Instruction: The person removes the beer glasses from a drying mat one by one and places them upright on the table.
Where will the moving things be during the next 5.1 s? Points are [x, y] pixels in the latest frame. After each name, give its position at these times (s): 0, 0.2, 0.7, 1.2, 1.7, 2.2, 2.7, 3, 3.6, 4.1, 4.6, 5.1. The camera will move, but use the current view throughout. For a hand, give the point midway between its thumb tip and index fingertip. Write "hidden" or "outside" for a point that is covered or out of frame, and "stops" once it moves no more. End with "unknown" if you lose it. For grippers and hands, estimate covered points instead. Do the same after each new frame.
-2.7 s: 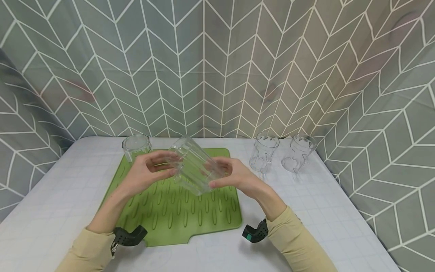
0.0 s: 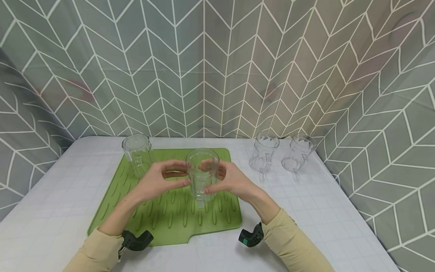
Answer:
clear glass beer mug: [203, 175] [204, 175] [204, 175] [204, 175] [204, 175] [205, 175] [205, 176] [205, 176] [207, 175] [208, 175] [208, 176] [216, 176]
left hand: [186, 176] [186, 175] [187, 175] [186, 175] [169, 158] [115, 135] [109, 152] [110, 160] stops
right hand: [200, 179] [200, 179] [200, 179] [199, 178] [201, 179] [202, 179] [202, 179] [202, 179] [205, 179] [205, 179] [206, 180] [214, 179]

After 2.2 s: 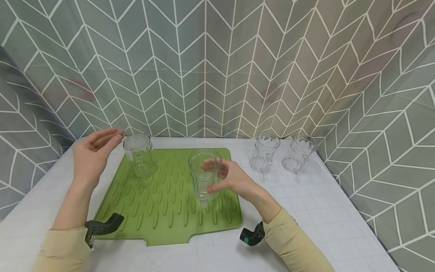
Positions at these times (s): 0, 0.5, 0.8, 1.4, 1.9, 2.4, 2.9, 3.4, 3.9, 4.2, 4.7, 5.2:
clear glass beer mug: [205, 175] [206, 176] [206, 176] [208, 175] [209, 175] [209, 176] [217, 176] [234, 178] [250, 181] [263, 184] [288, 185] [302, 184]
left hand: [116, 134] [110, 152] [111, 160] stops
right hand: [203, 179] [203, 179] [203, 179] [206, 179] [206, 179] [207, 180] [215, 179] [230, 179] [249, 183] [262, 185] [289, 186] [303, 184]

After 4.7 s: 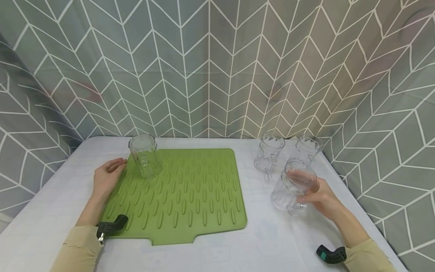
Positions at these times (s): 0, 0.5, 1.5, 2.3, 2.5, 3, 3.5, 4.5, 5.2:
clear glass beer mug: [293, 186] [308, 185] [319, 184] stops
right hand: [294, 187] [309, 185] [322, 185] [324, 183] [324, 182] [325, 182] [334, 176] [345, 160] [310, 161]

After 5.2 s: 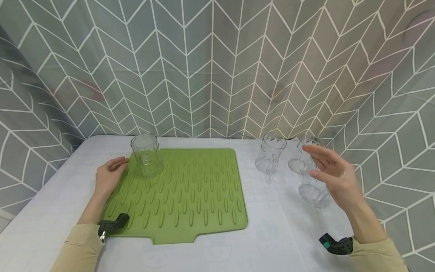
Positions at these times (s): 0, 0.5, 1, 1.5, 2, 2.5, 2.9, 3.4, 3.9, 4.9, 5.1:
right hand: [312, 161] [280, 165] [254, 167] [240, 166] [218, 164] [196, 158] [180, 153] [164, 149] [150, 146] [142, 143] [142, 143]

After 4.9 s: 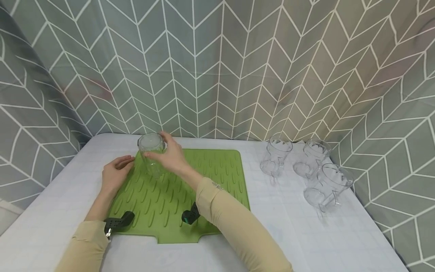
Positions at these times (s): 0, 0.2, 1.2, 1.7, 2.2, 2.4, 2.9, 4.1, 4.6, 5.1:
clear glass beer mug: [154, 155] [155, 155] [154, 156] [156, 154] [159, 154] [161, 154] [165, 154] [173, 155] [176, 155] [180, 156]
right hand: [149, 142] [149, 143] [150, 144] [153, 144] [157, 144] [159, 144] [164, 144] [178, 148] [183, 151] [187, 154]

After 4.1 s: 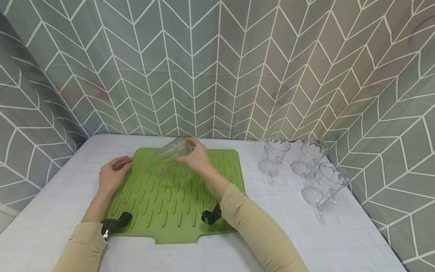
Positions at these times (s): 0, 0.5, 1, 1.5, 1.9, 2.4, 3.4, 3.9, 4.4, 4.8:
clear glass beer mug: [171, 155] [174, 155] [178, 156] [179, 158] [179, 159] [180, 159] [182, 160] [181, 161] [183, 165] [187, 170]
right hand: [176, 148] [180, 151] [185, 154] [188, 157] [189, 158] [190, 159] [193, 161] [193, 162] [196, 165] [202, 170]

